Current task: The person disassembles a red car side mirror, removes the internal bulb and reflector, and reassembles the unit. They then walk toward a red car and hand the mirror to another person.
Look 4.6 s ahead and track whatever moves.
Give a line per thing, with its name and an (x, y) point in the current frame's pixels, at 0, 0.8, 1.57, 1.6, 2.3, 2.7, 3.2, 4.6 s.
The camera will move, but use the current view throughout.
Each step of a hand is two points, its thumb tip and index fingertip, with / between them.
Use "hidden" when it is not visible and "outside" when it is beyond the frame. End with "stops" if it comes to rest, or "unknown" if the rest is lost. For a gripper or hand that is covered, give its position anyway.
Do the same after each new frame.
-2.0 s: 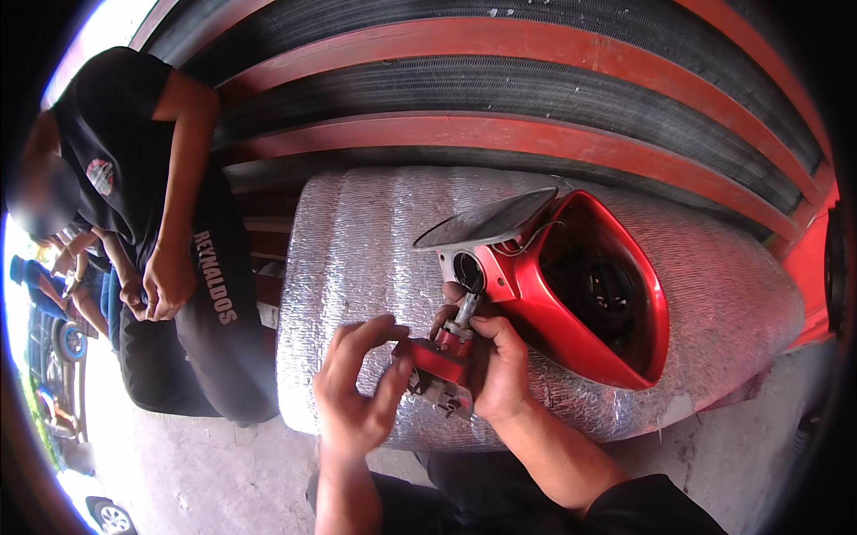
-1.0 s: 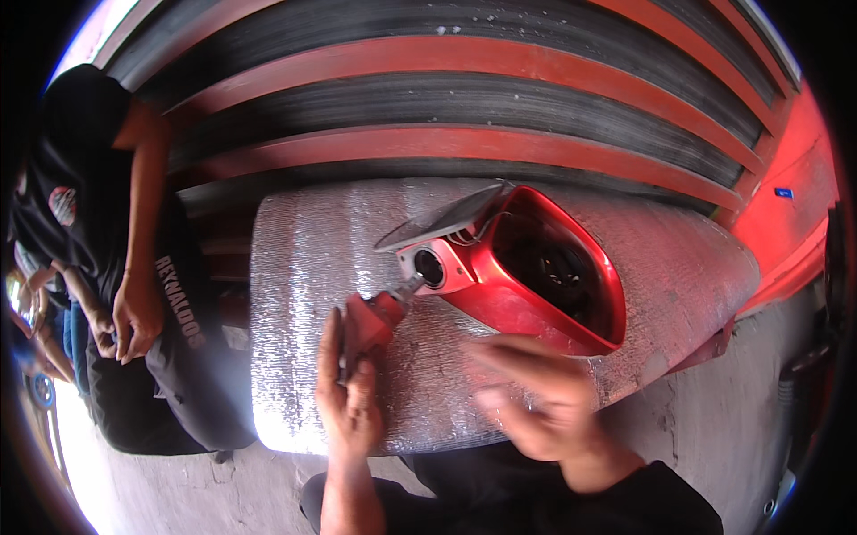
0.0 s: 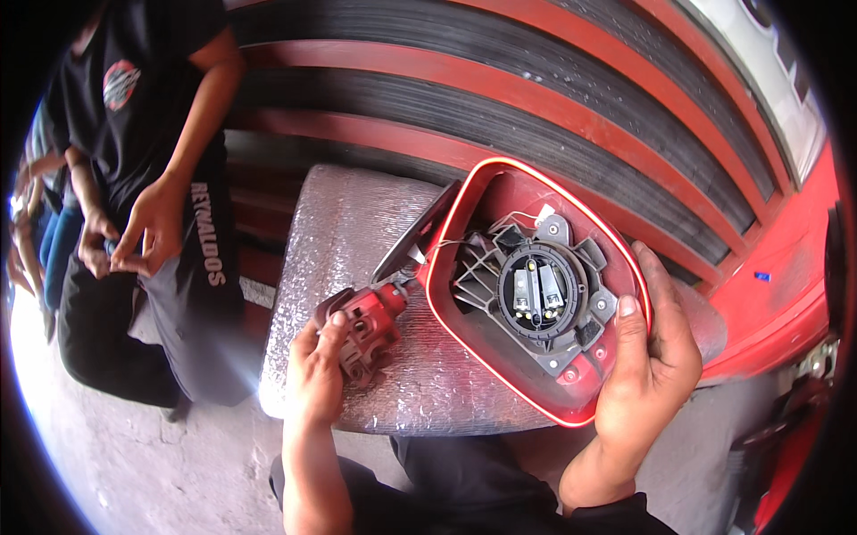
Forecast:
red side mirror housing: (536, 288) (473, 301) (419, 342) (419, 341) (475, 317) (468, 323) (457, 307) (470, 301)
red metal mirror mounting bracket: (366, 325) (370, 324) (375, 325) (375, 324) (373, 322) (375, 312) (343, 331) (337, 327)
left hand: (336, 310)/(353, 302) (338, 312)/(363, 310) (344, 316)/(364, 317) (345, 316)/(365, 316) (341, 312)/(363, 309) (358, 321)/(348, 335) (314, 303)/(314, 320) (450, 313)/(427, 293)
right hand: (632, 299)/(645, 253) (563, 289)/(577, 212) (542, 404)/(529, 316) (541, 402)/(529, 313) (591, 368)/(613, 290) (585, 365)/(592, 306) (556, 374)/(550, 321) (558, 376)/(570, 315)

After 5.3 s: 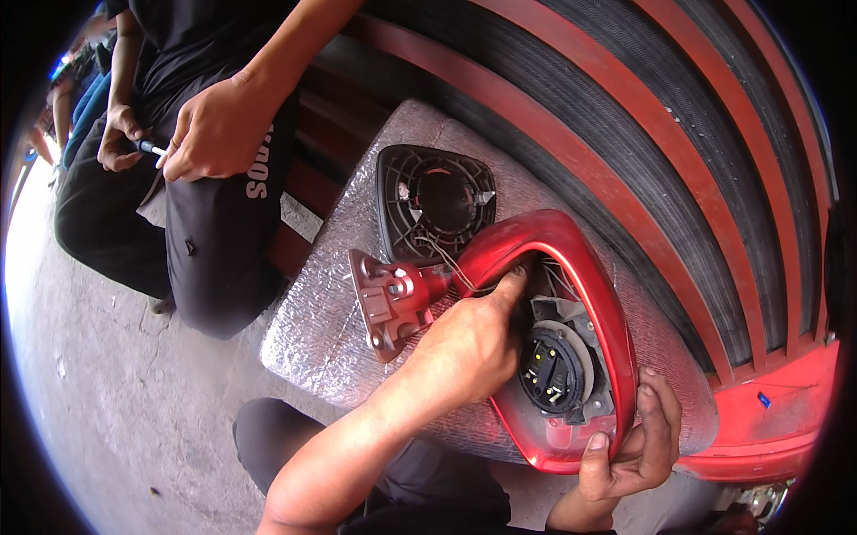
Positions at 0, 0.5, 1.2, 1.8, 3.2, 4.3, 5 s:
red side mirror housing: (552, 338) (549, 335) (540, 325) (598, 318) (582, 317) stops
red metal mirror mounting bracket: (394, 300) (394, 300) (394, 300) (409, 300) (420, 303) (407, 302) (411, 303)
mirror glass with black backing: (437, 203) (437, 203) (437, 203) (437, 203) (525, 176) (735, 257) (729, 262)
left hand: (510, 331)/(516, 269) (484, 382)/(496, 310) (466, 392)/(479, 344) (390, 330)/(348, 278) (398, 328)/(373, 288) (364, 313)/(346, 281) (365, 318)/(349, 285)
right hand: (599, 442)/(646, 384) (606, 438)/(652, 377) (606, 431)/(659, 361) (671, 375)/(682, 322) (535, 213)/(541, 173) (698, 304)/(702, 278) (698, 317)/(713, 280)

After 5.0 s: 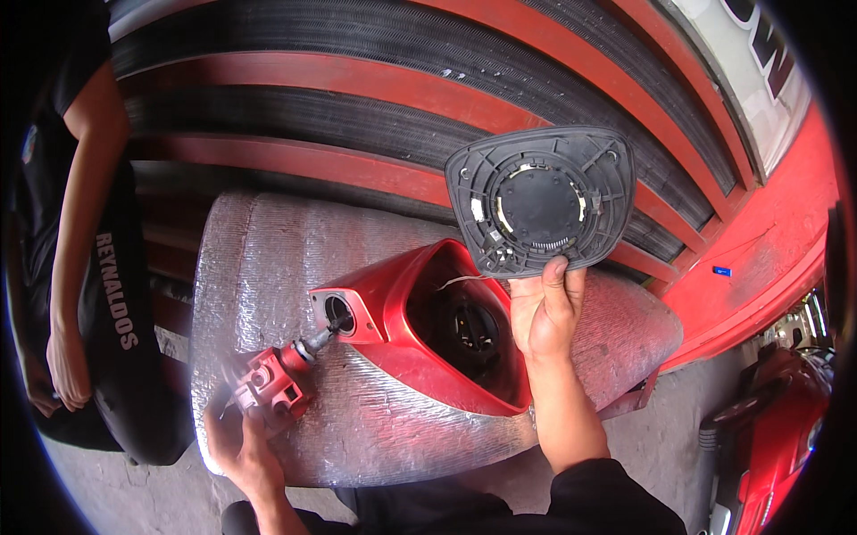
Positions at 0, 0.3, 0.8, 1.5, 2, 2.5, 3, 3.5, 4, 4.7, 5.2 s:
mirror glass with black backing: (540, 201) (542, 204) (547, 209) (553, 216) (550, 218) (541, 210) (530, 229) (560, 247) (551, 259) (547, 258) (540, 259)
left hand: (250, 408)/(228, 385) (249, 407)/(226, 385) (245, 415)/(208, 400) (473, 326)/(474, 297) (475, 295)/(468, 287) (472, 296)/(467, 275) (540, 311)/(530, 253) (543, 327)/(544, 266) (470, 296)/(475, 272) (494, 319)/(505, 305) (498, 322)/(497, 314)

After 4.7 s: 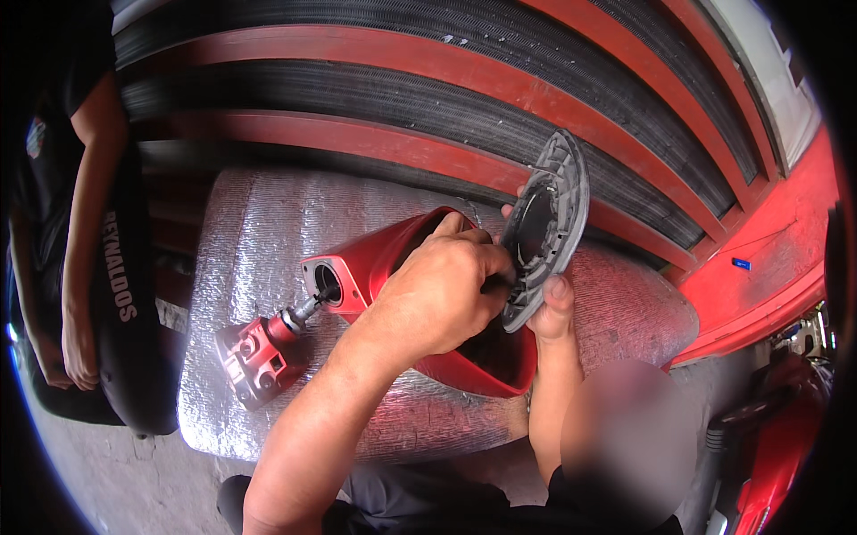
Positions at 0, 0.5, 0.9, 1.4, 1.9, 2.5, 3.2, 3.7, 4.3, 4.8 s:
left hand: (491, 296)/(504, 281) (496, 299)/(495, 291) (496, 309)/(501, 297) (492, 314)/(491, 301) (495, 299)/(498, 285) (496, 291)/(502, 276) (501, 294)/(507, 278) (507, 296)/(510, 280) (167, 394)/(153, 363) (195, 380)/(182, 357)
right hand: (552, 282)/(539, 191) (545, 292)/(533, 189) (572, 315)/(532, 183) (558, 316)/(532, 181) (577, 286)/(540, 178) (570, 282)/(539, 182) (569, 280)/(530, 188) (565, 285)/(530, 188) (579, 281)/(540, 175) (573, 296)/(538, 176)

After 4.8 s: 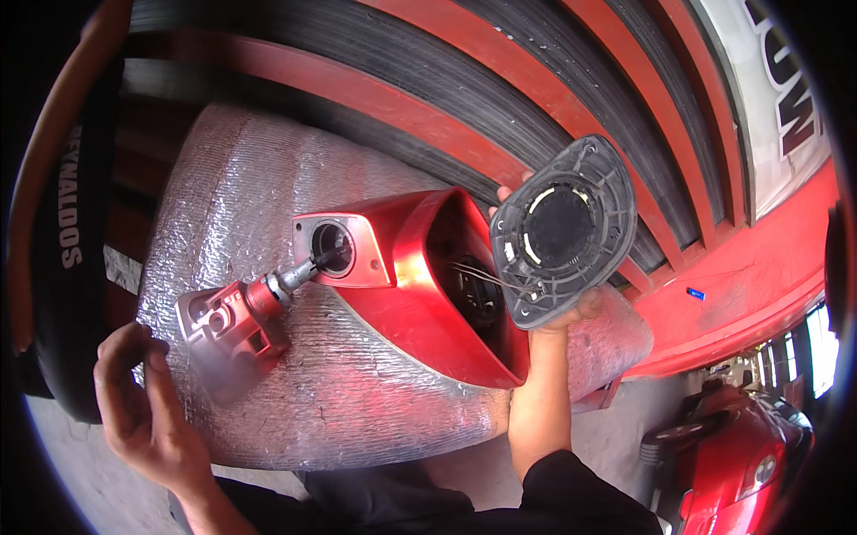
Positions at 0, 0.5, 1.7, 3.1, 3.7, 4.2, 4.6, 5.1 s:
mirror glass with black backing: (562, 231) (567, 234) (564, 229) (550, 227) (558, 224) (557, 229) (534, 205) (532, 203)
left hand: (149, 357)/(134, 324) (480, 288)/(494, 270) (469, 182)/(475, 173) (457, 274)/(470, 262) (495, 290)/(502, 270) (493, 291)/(508, 274) (453, 291)/(490, 257) (455, 281)/(476, 255)
right hand: (600, 290)/(561, 178) (589, 316)/(566, 183) (591, 289)/(562, 179) (559, 294)/(547, 186) (578, 292)/(546, 183) (547, 293)/(548, 183) (523, 306)/(533, 179) (518, 297)/(529, 177)

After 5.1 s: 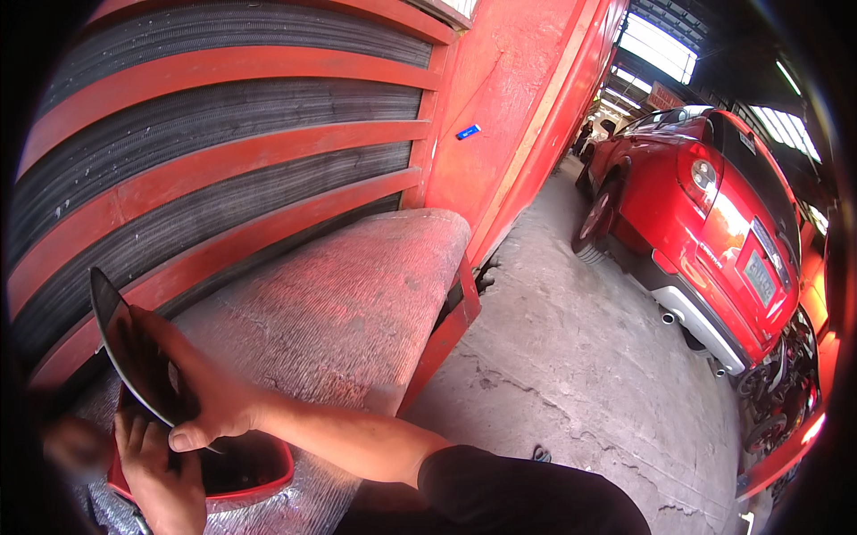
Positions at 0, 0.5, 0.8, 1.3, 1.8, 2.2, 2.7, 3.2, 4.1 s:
mirror glass with black backing: (141, 353) (146, 358) (150, 361) (156, 366) (165, 353) (168, 349) (172, 348) (176, 340) (178, 331)
left hand: (179, 450)/(169, 418) (179, 453)/(167, 414) (177, 454)/(166, 414) (199, 442)/(185, 428) (198, 442)/(185, 419) (187, 439)/(180, 418) (178, 432)/(167, 410) (83, 460)/(65, 442) (127, 504)/(102, 490)

